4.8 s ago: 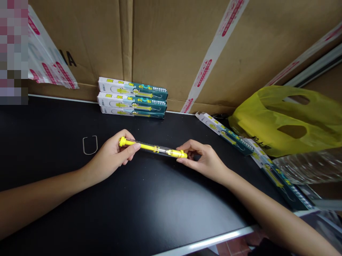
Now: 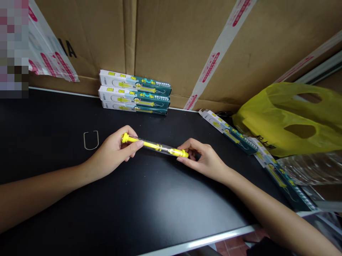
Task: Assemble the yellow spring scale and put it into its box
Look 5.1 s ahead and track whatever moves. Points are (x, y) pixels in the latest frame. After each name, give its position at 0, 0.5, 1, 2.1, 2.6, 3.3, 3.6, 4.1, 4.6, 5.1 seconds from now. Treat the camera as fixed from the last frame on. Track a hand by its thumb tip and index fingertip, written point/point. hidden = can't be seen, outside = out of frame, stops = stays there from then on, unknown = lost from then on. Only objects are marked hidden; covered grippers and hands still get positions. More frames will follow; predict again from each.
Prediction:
left hand: (143, 141)/(136, 144) (144, 142)/(136, 144) (144, 142)/(136, 143) (139, 132)/(140, 133) (140, 137)/(140, 134) (142, 137)/(139, 136) (139, 134)/(135, 137) (139, 134)/(137, 136) (139, 135)/(136, 136) (141, 135)/(139, 136)
right hand: (177, 160)/(178, 154) (177, 160)/(178, 154) (177, 160)/(178, 154) (181, 155)/(185, 148) (181, 158)/(187, 149) (182, 156)/(187, 147) (181, 159)/(185, 147) (182, 155)/(186, 148) stops

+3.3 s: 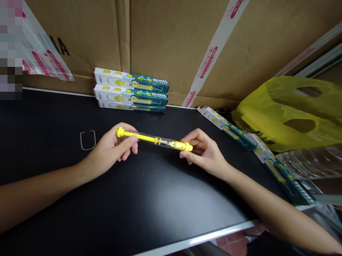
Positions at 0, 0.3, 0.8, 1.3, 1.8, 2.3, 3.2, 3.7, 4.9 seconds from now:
left hand: (139, 136)/(136, 135) (135, 133)/(131, 136) (136, 133)/(135, 134) (136, 133)/(133, 135) (138, 134)/(136, 135) (136, 134)/(132, 140) (136, 135)/(128, 143) unknown

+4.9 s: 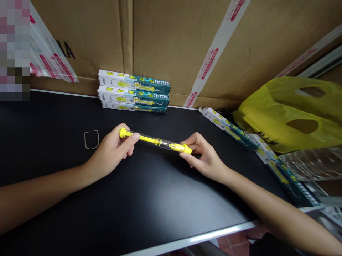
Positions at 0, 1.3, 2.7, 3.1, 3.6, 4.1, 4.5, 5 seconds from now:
right hand: (179, 155)/(186, 149) (178, 153)/(182, 148) (176, 159)/(179, 153) (176, 159)/(180, 154) (176, 158)/(180, 152) (176, 158)/(179, 152) (176, 158)/(177, 148) (177, 157)/(177, 149)

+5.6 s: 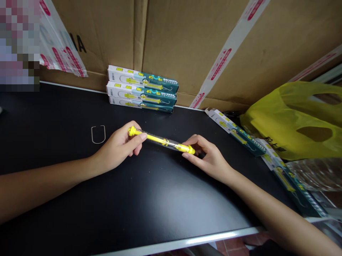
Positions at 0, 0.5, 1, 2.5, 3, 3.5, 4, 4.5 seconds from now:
right hand: (182, 155)/(182, 149) (180, 157)/(181, 151) (180, 159)/(181, 153) (180, 160)/(181, 154) stops

